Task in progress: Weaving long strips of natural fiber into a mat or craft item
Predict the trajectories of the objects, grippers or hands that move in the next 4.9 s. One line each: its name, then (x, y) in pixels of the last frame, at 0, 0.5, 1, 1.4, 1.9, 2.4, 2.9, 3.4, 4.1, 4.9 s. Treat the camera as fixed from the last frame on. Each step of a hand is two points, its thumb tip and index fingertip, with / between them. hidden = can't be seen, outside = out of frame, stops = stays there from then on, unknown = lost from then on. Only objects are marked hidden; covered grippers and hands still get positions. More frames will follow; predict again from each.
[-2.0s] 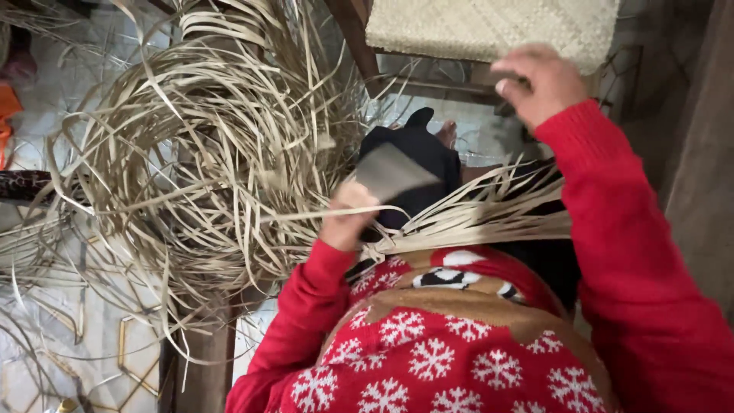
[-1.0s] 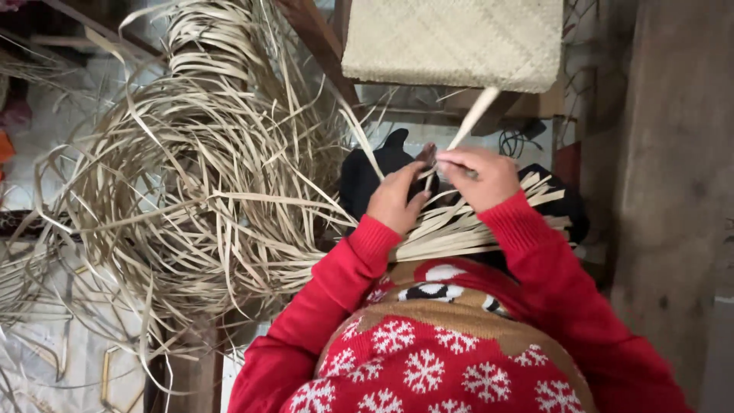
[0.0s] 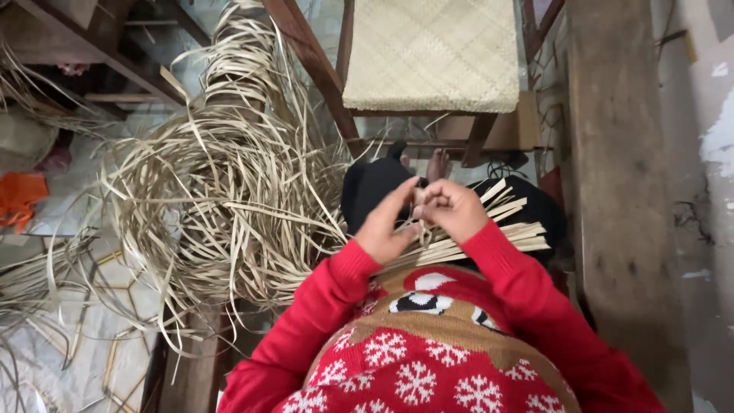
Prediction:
pale dried fiber strip: (421, 212) (405, 218) (388, 205) (379, 217) (373, 211) (405, 203) (412, 186) (423, 167) (411, 168) (408, 177)
left hand: (416, 226)/(417, 179) (406, 227)/(414, 221) (393, 214)/(397, 211) (384, 224)/(385, 217) (376, 214)/(383, 210) (406, 214)/(408, 195) (412, 191)/(413, 193) (422, 166)/(420, 171) (416, 166)/(415, 164) (410, 168)/(410, 167)
right hand: (417, 211)/(420, 198) (456, 163)/(454, 161) (428, 208)/(426, 207) (411, 226)/(411, 221) (393, 217)/(385, 204) (410, 193)/(409, 183) (416, 188)/(417, 178) (426, 169)/(426, 161) (424, 178)/(421, 176) (416, 192)/(414, 191)

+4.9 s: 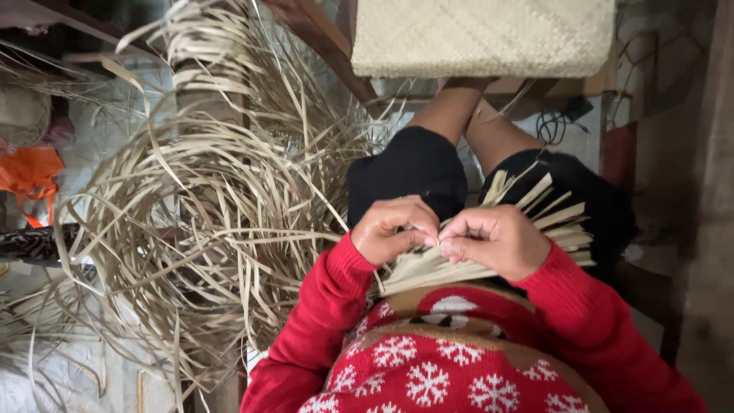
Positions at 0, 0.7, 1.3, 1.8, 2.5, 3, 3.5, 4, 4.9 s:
pale dried fiber strip: (436, 240) (428, 239) (430, 233) (434, 234) (431, 240) (432, 239) (432, 220) (435, 206) (435, 217)
left hand: (439, 243)/(439, 238) (435, 242)/(434, 237) (434, 235)/(431, 230) (432, 237)/(434, 225) (431, 245)/(432, 234) (434, 247)/(433, 236) (436, 227)/(433, 217) (434, 232)/(430, 227) (443, 226)/(440, 226)
right hand: (447, 250)/(443, 247) (442, 244)/(435, 244) (438, 243)/(438, 241) (443, 241)/(442, 243) (441, 246)/(438, 248) (439, 247)/(442, 251) (439, 228)/(440, 224) (435, 230)/(437, 227) (446, 226)/(445, 224)

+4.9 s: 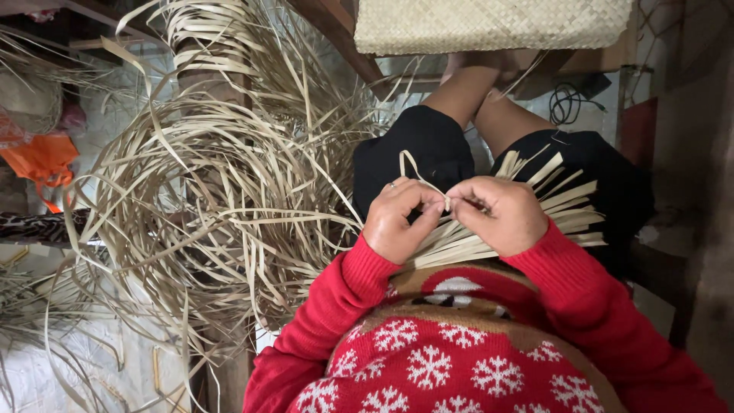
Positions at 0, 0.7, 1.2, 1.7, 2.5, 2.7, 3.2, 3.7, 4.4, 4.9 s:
pale dried fiber strip: (438, 195) (442, 210) (446, 216) (445, 195) (432, 201) (435, 208) (426, 192) (420, 190) (387, 167) (380, 176)
left hand: (446, 204)/(444, 204) (426, 214)/(428, 199) (441, 216)/(440, 210) (436, 201)/(428, 181) (414, 186)/(420, 185) (431, 193)/(433, 188) (434, 191)/(432, 196) (408, 175)/(416, 175) (377, 156)/(396, 148) (357, 152)/(371, 148)
right hand: (449, 205)/(448, 202) (458, 219)/(451, 218) (460, 220)/(451, 217) (467, 203)/(453, 199) (442, 202)/(436, 203) (440, 209)/(440, 207) (442, 209)/(443, 204) (435, 208)/(436, 215) (400, 177)/(408, 178) (385, 189)/(392, 199)

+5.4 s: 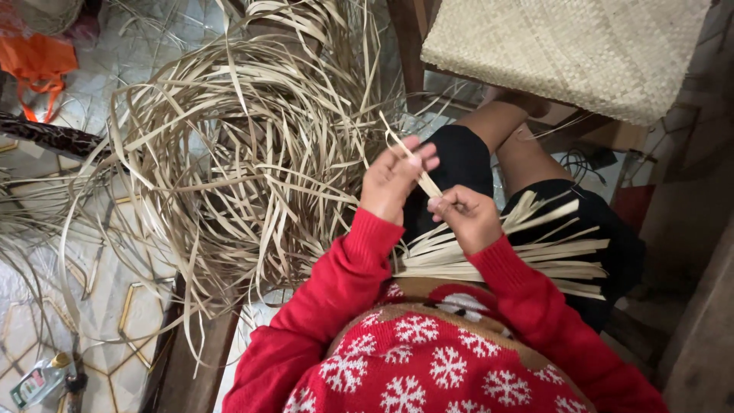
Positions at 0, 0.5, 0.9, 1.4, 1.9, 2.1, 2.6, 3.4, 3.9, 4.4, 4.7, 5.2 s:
pale dried fiber strip: (422, 176) (432, 173) (431, 177) (431, 179) (409, 168) (418, 170) (432, 167) (427, 173) (398, 161) (404, 152) (408, 153) (394, 166)
left hand: (417, 157)/(418, 139) (434, 169)/(449, 166) (447, 183)/(443, 181) (447, 175)/(443, 171) (406, 147)/(407, 145) (414, 151)/(418, 156) (445, 183)/(429, 164) (418, 165)/(435, 159) (365, 143)/(379, 135) (394, 153)/(408, 150) (400, 157)/(411, 154) (404, 163)/(415, 176)
right hand: (432, 202)/(434, 212) (434, 197)/(433, 203) (440, 195)/(445, 188) (449, 196)/(450, 198) (442, 210)/(450, 202) (454, 197)/(458, 193) (444, 200)/(452, 199) (445, 212)/(455, 213) (461, 244)/(468, 237) (492, 180)/(481, 169) (442, 179)/(438, 154) (456, 196)/(458, 198)

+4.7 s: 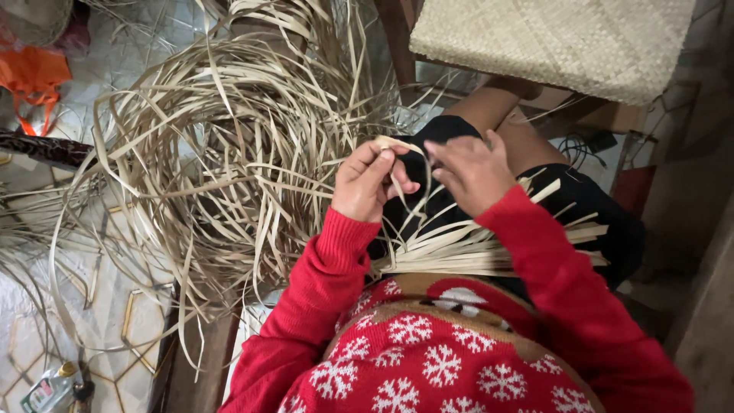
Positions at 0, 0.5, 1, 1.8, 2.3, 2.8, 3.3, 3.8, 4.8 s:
pale dried fiber strip: (399, 147) (385, 161) (364, 153) (367, 158) (365, 168) (370, 191) (432, 260) (375, 275) (441, 235)
left hand: (390, 152)/(402, 148) (395, 158)/(407, 170) (372, 146)/(389, 158) (378, 158)/(395, 173) (375, 169)/(389, 184) (409, 223)/(398, 161) (421, 222)/(417, 214) (372, 239)/(366, 234) (412, 236)/(401, 228)
right hand: (436, 172)/(430, 146) (451, 188)/(454, 190) (474, 178)/(457, 161) (408, 233)/(400, 223) (475, 208)/(484, 215) (421, 208)/(420, 208) (425, 216)/(417, 213) (397, 239)/(394, 235) (429, 211)/(436, 206)

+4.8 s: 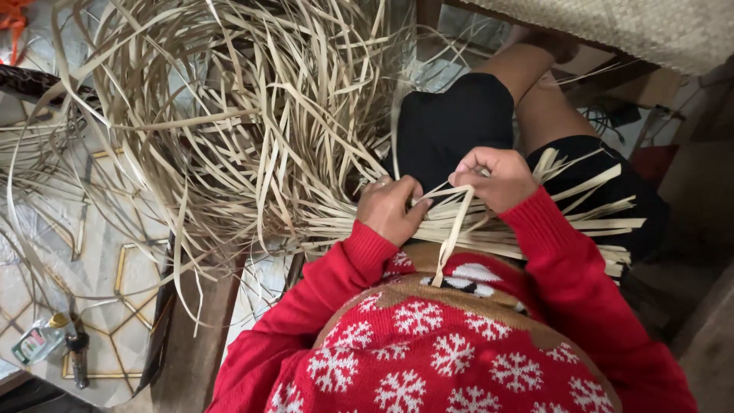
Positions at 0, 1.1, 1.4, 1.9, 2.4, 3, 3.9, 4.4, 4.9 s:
pale dried fiber strip: (462, 206) (480, 199) (480, 201) (469, 212) (499, 216) (513, 183) (580, 139) hidden hidden
left hand: (430, 206)/(418, 197) (423, 205)/(424, 199) (424, 205)/(423, 201) (423, 205)/(423, 202) (425, 203)/(428, 204) (435, 153)/(432, 148) (398, 117)/(362, 91) (499, 186)/(507, 168) (473, 166)/(475, 139)
right hand: (451, 180)/(458, 175) (459, 182)/(463, 177) (456, 182)/(464, 181) (453, 172)/(461, 180) (733, 44)/(709, 73) (542, 183)/(536, 167) (624, 106)/(614, 98) (653, 126)/(673, 90) (592, 156)/(599, 148)

